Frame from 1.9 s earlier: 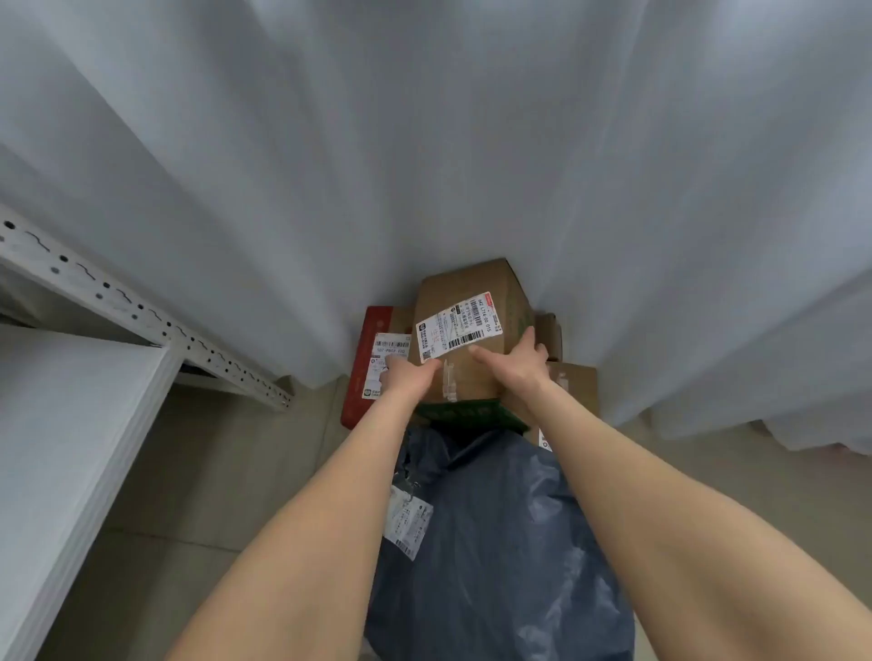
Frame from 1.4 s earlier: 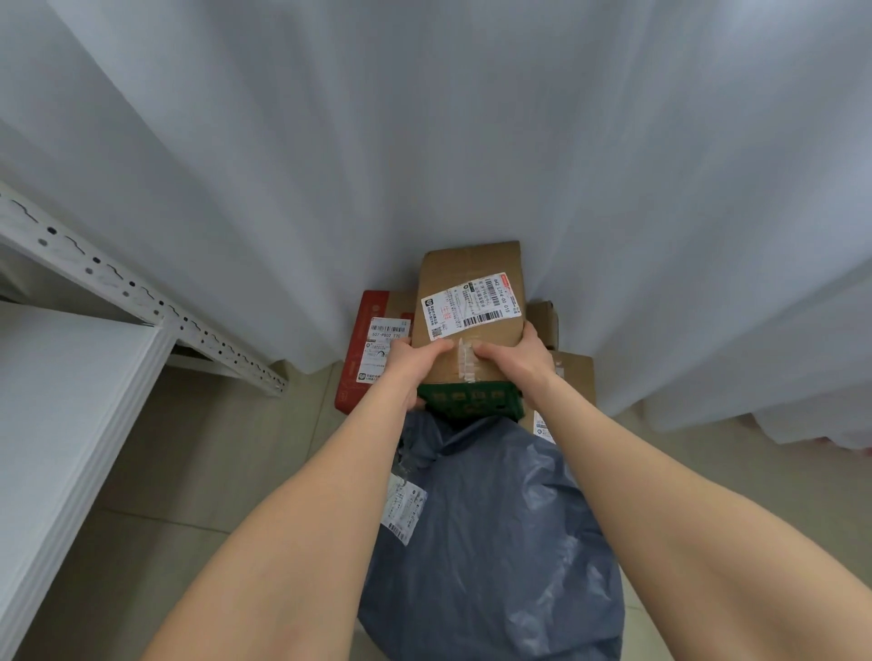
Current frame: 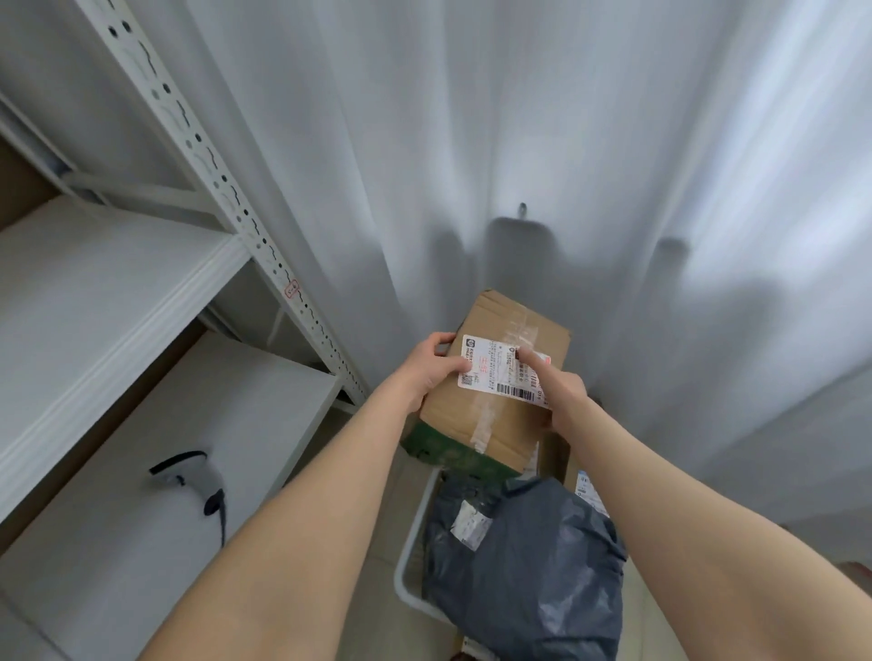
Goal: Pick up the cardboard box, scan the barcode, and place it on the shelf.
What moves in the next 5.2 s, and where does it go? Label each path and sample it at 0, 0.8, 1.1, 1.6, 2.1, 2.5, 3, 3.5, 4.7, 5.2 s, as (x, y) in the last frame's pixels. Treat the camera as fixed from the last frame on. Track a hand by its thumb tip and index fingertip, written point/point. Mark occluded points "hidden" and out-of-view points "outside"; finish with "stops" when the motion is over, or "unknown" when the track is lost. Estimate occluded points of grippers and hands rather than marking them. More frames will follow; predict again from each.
cardboard box with green print: (490, 386) (518, 472) (526, 476) (507, 465) (461, 424) (365, 425) (206, 537) (95, 623) (99, 609) (83, 599)
left hand: (471, 364)/(458, 340) (499, 451)/(497, 430) (504, 454)/(470, 433) (474, 456)/(460, 475) (426, 427)/(403, 433) (316, 440)/(299, 451) (144, 587)/(139, 597) outside outside (20, 641)/(8, 659)
right hand: (519, 349)/(533, 378) (537, 455)/(588, 444) (543, 457)/(581, 437) (533, 450)/(570, 442) (492, 409)/(530, 401) (396, 412)/(438, 394) (247, 512)/(295, 466) (142, 596)/(193, 547) (150, 567)/(179, 543) (163, 515)/(166, 529)

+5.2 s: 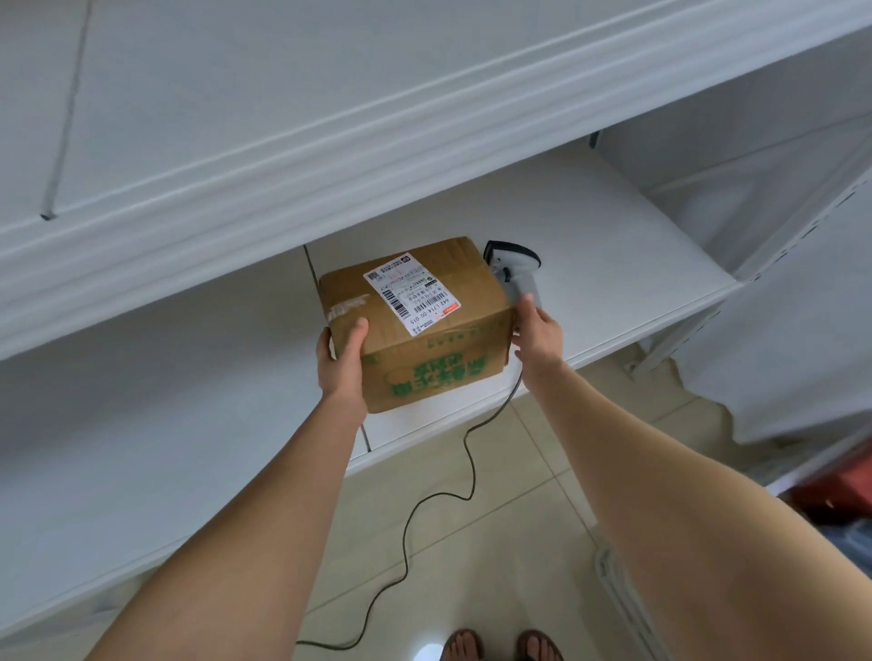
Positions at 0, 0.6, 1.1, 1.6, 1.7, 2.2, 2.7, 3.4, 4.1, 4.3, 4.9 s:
cardboard box with green print: (417, 323) (423, 301) (442, 310) (542, 393) (575, 418) outside hidden outside hidden hidden hidden
corded barcode scanner: (516, 273) (522, 278) (574, 301) (735, 379) (790, 405) outside hidden hidden hidden hidden hidden
left hand: (365, 320)/(336, 326) (350, 288)/(341, 293) (399, 321)/(384, 327) (515, 381)/(446, 353) (535, 396)/(460, 364) outside/(619, 534) unknown
right hand: (527, 298)/(509, 316) (525, 311)/(542, 302) (563, 324)/(564, 328) (695, 393)/(708, 412) (756, 413)/(758, 433) outside unknown

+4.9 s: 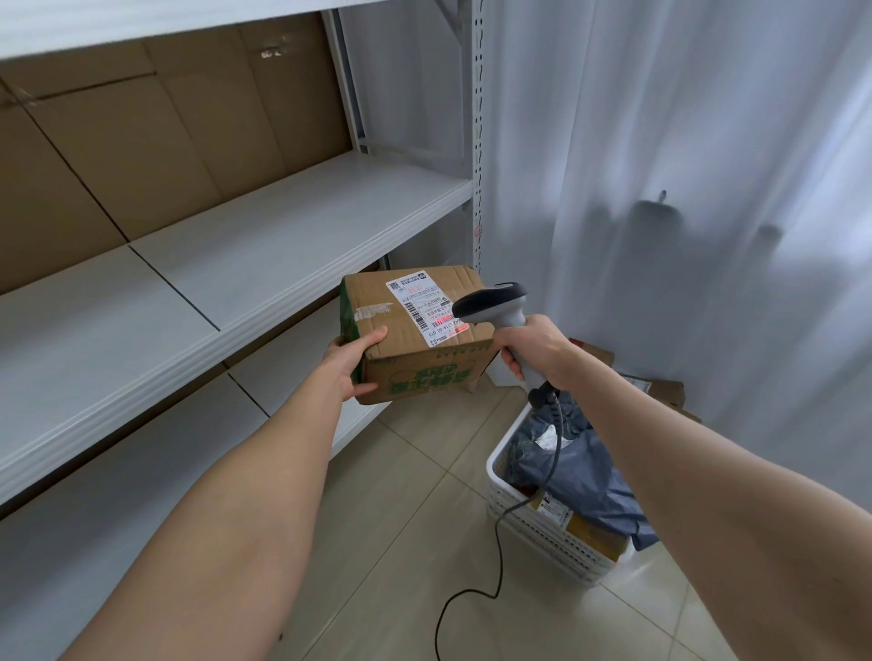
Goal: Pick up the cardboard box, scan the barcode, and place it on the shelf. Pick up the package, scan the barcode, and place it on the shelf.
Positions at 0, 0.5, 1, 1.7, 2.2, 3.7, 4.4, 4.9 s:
cardboard box with green print: (417, 333) (422, 326) (427, 312) (451, 268) (488, 65) outside outside outside
corded barcode scanner: (504, 322) (520, 309) (537, 294) (583, 241) (632, 101) outside outside outside
left hand: (389, 332)/(359, 338) (394, 323)/(360, 332) (400, 307)/(359, 320) (409, 252)/(371, 269) outside/(386, 45) outside outside outside
right hand: (499, 347)/(504, 354) (514, 336)/(521, 342) (526, 320)/(530, 327) (555, 258)/(561, 255) (597, 101)/(604, 109) outside outside outside

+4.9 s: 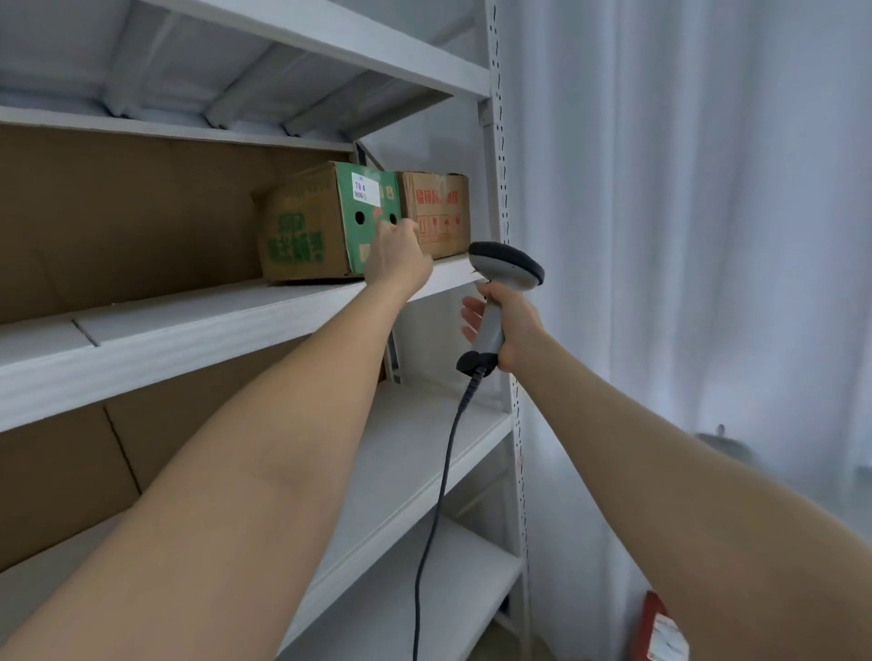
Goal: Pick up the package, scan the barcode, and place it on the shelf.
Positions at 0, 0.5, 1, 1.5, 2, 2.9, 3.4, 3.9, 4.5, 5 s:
corded barcode scanner: (500, 292) (770, 511) outside outside outside outside outside outside outside outside
left hand: (421, 252)/(411, 223) (632, 453)/(612, 419) outside outside outside outside outside outside outside outside
right hand: (473, 294)/(471, 297) (732, 490)/(730, 497) outside outside outside outside outside outside outside outside

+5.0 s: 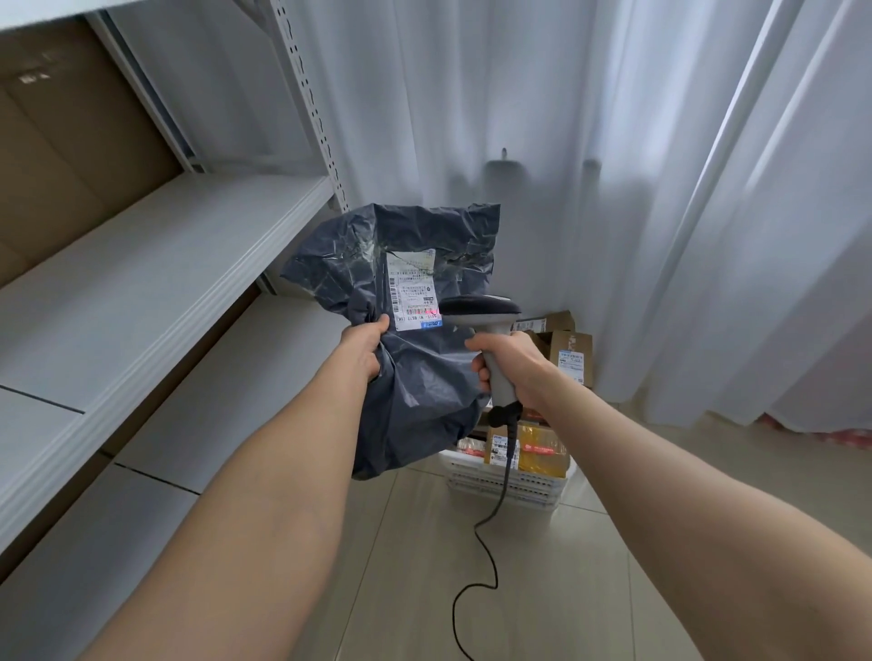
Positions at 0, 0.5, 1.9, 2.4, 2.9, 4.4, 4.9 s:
corded barcode scanner: (488, 337) (474, 341) (338, 541) (223, 608) outside outside (127, 658)
gray plastic mailer package: (409, 331) (393, 339) (203, 631) outside outside outside outside
left hand: (392, 317)/(389, 323) (372, 326)/(369, 334) unknown
right hand: (467, 347)/(472, 352) (455, 356)/(459, 359) (304, 558)/(322, 562) (196, 644)/(223, 626) outside outside outside

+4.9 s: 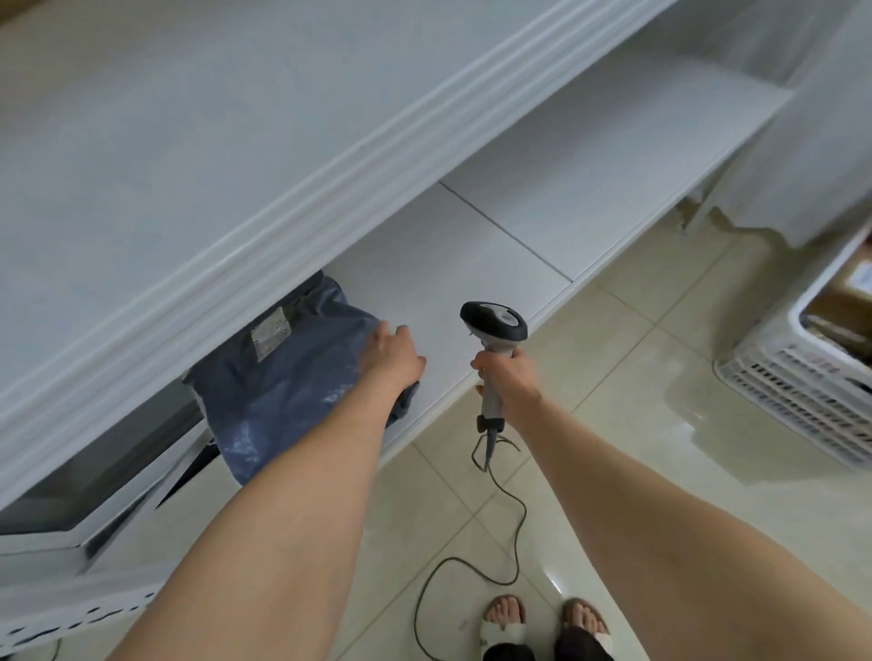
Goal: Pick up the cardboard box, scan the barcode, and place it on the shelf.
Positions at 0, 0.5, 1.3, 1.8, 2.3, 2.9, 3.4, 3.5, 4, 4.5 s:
corded barcode scanner: (493, 348) outside outside outside outside outside outside outside outside outside
gray plastic mailer package: (293, 375) (314, 337) stops
left hand: (420, 354)/(401, 332) (687, 283)/(670, 254) outside outside outside outside outside unknown
right hand: (474, 366)/(481, 356) (820, 300)/(835, 301) outside outside outside outside outside outside outside outside

